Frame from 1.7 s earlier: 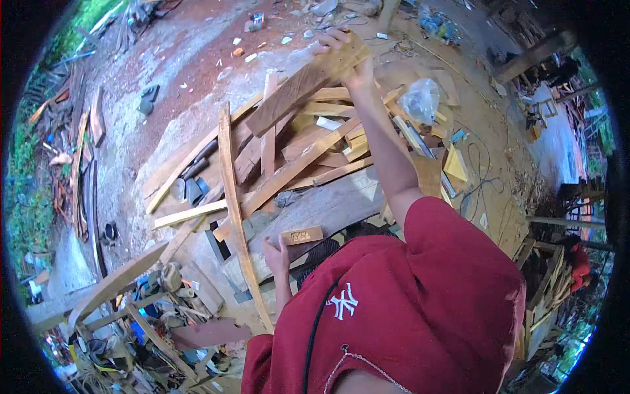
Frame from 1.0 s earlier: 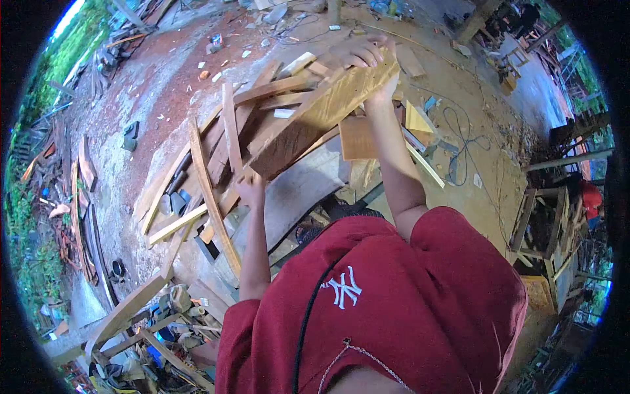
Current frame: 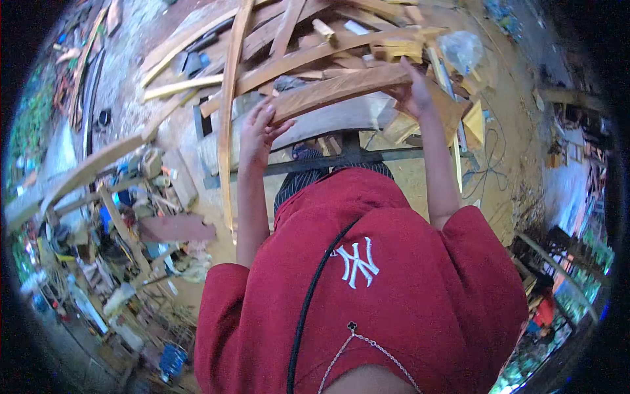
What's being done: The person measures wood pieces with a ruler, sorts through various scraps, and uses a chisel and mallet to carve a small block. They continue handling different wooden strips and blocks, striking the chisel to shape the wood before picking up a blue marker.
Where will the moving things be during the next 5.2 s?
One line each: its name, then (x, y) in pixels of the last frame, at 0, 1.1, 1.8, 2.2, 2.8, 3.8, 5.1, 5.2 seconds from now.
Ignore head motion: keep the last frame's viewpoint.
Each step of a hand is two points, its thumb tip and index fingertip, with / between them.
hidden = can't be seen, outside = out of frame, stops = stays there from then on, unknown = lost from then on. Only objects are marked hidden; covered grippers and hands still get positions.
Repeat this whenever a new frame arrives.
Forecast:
short brown wooden plank: (340, 91) (297, 121) (299, 103) (302, 117) (304, 119) (298, 117) stops
chisel with dark handle: (205, 42) (205, 42) (205, 42) (205, 42) (205, 42) (205, 42) (193, 20) (170, 32)
left hand: (270, 108)/(273, 101) (274, 134)/(261, 118) (261, 105)/(257, 106) (266, 131)/(260, 126) (271, 138)/(263, 121) (214, 41)/(214, 37) (190, 23)/(190, 17) (165, 32)/(163, 30)
right hand: (401, 59)/(383, 64) (328, 117)/(321, 101) (327, 91)/(328, 85) (335, 103)/(333, 96) (341, 110)/(332, 93) stops

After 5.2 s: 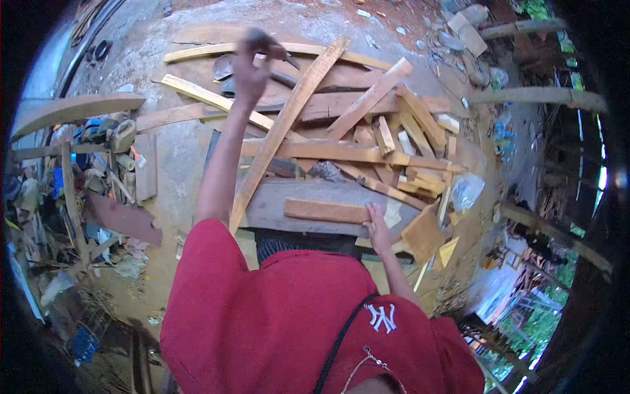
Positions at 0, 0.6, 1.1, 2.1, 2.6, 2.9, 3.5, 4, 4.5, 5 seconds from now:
chisel with dark handle: (268, 47) (284, 196) (312, 231) (363, 237) (364, 236) (375, 236) (378, 219) (387, 219) (379, 217) (384, 225)
wide flat wooden board: (424, 234) (424, 234) (424, 234) (424, 234) (424, 234) (424, 234) (425, 238) (424, 235) (450, 230) (441, 192)
left hand: (270, 48)/(268, 42) (239, 174)/(259, 176) (303, 213)/(306, 215) (380, 248)/(383, 236) (382, 244)/(382, 234) (389, 246)/(389, 236) (393, 227)/(386, 221) (402, 227)/(394, 224) (397, 222)/(389, 222) (402, 230)/(391, 229)
right hand: (366, 223)/(370, 205) (367, 226)/(373, 209) (368, 227)/(374, 211) (395, 256)/(390, 243) (387, 248)/(390, 242) (406, 262)/(411, 248) (434, 268)/(440, 263) (419, 261)/(442, 246) (455, 256)/(458, 248) (437, 214)/(445, 204)

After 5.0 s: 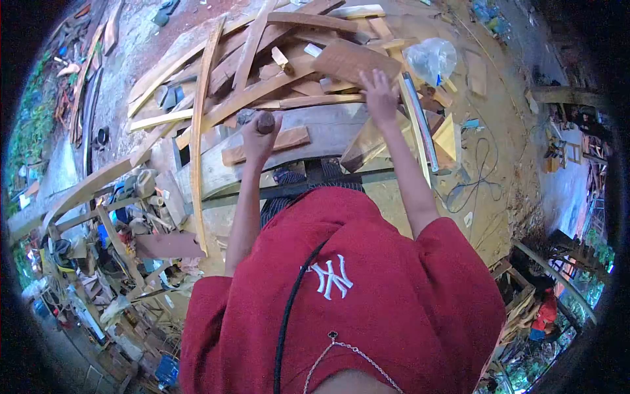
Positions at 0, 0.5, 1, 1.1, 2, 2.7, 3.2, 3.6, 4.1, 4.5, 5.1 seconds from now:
chisel with dark handle: (264, 124) (252, 122) (240, 127) (239, 127) (232, 155) (223, 148) (246, 125) (291, 134) (289, 132) (298, 126) (310, 131)
wide flat wooden board: (356, 64) (367, 22) (380, 43) stops
thick reddish wooden batten: (310, 21) (310, 21) (310, 21) (310, 21) (290, 15) (313, 39) (338, 137) (343, 150) (371, 163) (360, 165) (365, 164)
left hand: (280, 118)/(271, 123) (268, 117)/(261, 120) (256, 118)/(251, 128) (255, 118)/(251, 127) (242, 137)/(240, 143) (236, 133)/(236, 139) (265, 120)/(258, 126) (311, 135)/(308, 120) (309, 132)/(304, 120) (310, 133)/(309, 119) (323, 139)/(320, 128)
right hand: (367, 88)/(364, 71) (384, 45)/(388, 32) (384, 68)/(391, 56) (381, 67)/(387, 57) (313, 20)/(320, 14) (319, 75)/(319, 59) (342, 172)/(355, 146) (341, 191)/(357, 167) (351, 195)/(363, 184) (332, 205)/(344, 196) (339, 213)/(353, 200)

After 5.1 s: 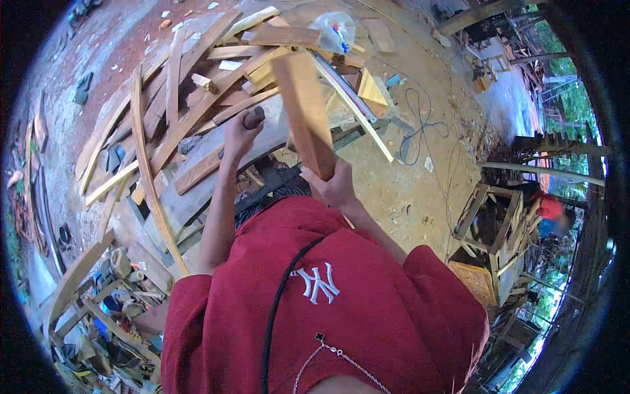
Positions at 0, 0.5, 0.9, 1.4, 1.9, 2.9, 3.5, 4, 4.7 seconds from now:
chisel with dark handle: (249, 122) (252, 118) (247, 117) (249, 115) (161, 147) (159, 178) (164, 164) (159, 188) (191, 190)
thick reddish wooden batten: (306, 116) (305, 127) (299, 131) (320, 117) (263, 148) (236, 172) (228, 192) (212, 197) (222, 193)
left hand: (262, 124)/(257, 117) (266, 121)/(259, 117) (255, 123)/(252, 117) (260, 119)/(254, 110) (150, 131)/(152, 136) (147, 166)/(145, 168) (174, 161)/(157, 162) (162, 178)/(157, 183) (198, 183)/(184, 185)
right hand: (303, 171)/(311, 159) (302, 174)/(311, 165) (308, 171)/(314, 165) (312, 163)/(320, 156) (300, 177)/(310, 168) (291, 178)/(298, 162) (287, 177)/(297, 156) (270, 171)/(274, 151) (273, 172)/(282, 156)

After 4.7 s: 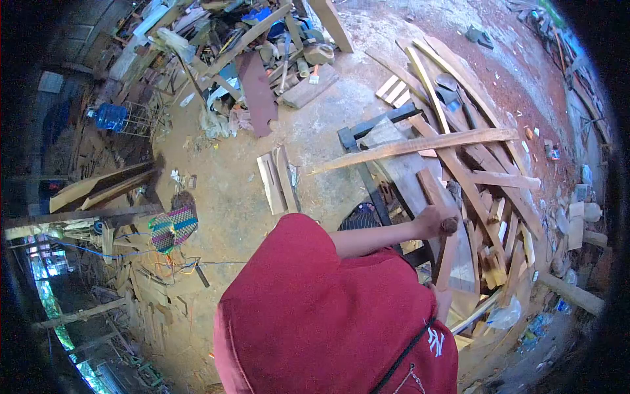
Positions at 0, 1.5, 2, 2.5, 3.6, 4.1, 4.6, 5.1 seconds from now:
chisel with dark handle: (448, 226) (435, 262) (419, 155) (432, 176) (450, 172) (446, 167) (457, 178) (457, 191)
thick reddish wooden batten: (446, 264) (442, 259) (435, 265) (441, 275) (444, 248) stops
left hand: (452, 234)/(454, 220) (432, 270)/(443, 264) (432, 153)/(426, 158) (446, 170)/(438, 177) (468, 170)/(455, 175) (461, 166)/(448, 168) (471, 184)/(462, 182) (467, 209)/(459, 198)
right hand: (430, 284)/(438, 290) (426, 285)/(432, 288) (422, 291)/(429, 299) (427, 297)/(435, 304) (430, 273)/(436, 278) stops

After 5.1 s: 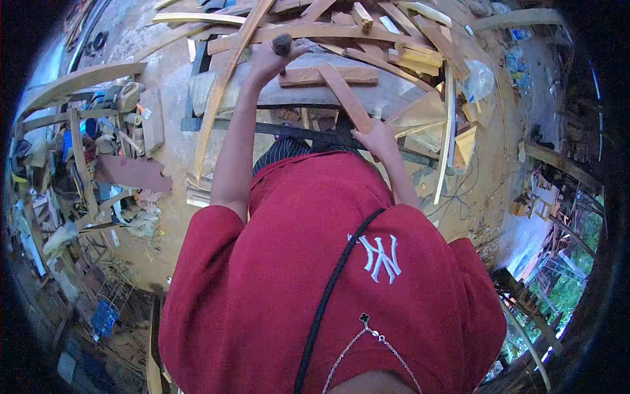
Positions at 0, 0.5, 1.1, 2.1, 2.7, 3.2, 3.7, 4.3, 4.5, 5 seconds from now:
short brown wooden plank: (325, 76) (325, 76) (325, 76) (351, 77) (373, 35) (383, 15) stops
chisel with dark handle: (282, 51) (276, 51) (277, 54) (274, 84) (329, 47) (339, 12) (359, 39) (351, 63) (339, 63) (331, 73)
thick reddish wooden batten: (345, 98) (347, 99) (350, 87) (393, 112) (400, 99) (405, 89) stops
flat brown wood offcut: hidden hidden hidden hidden (461, 157) (461, 157) (461, 157) (464, 165) (470, 170) (465, 148)
left hand: (308, 51)/(294, 52) (295, 50)/(290, 51) (292, 59)/(295, 56) (321, 91)/(317, 63) (341, 57)/(334, 41) (346, 23)/(333, 12) (363, 45)/(367, 33) (354, 67)/(359, 57) (347, 66)/(346, 58) (339, 77)/(339, 69)
right hand: (356, 134)/(366, 126) (356, 133)/(366, 125) (363, 126)/(376, 118) (395, 143)/(405, 148) (392, 101)/(389, 111) (410, 98)/(407, 106) (461, 154)/(469, 158) (468, 163)/(469, 163) (474, 178)/(474, 179) (466, 167)/(461, 161)

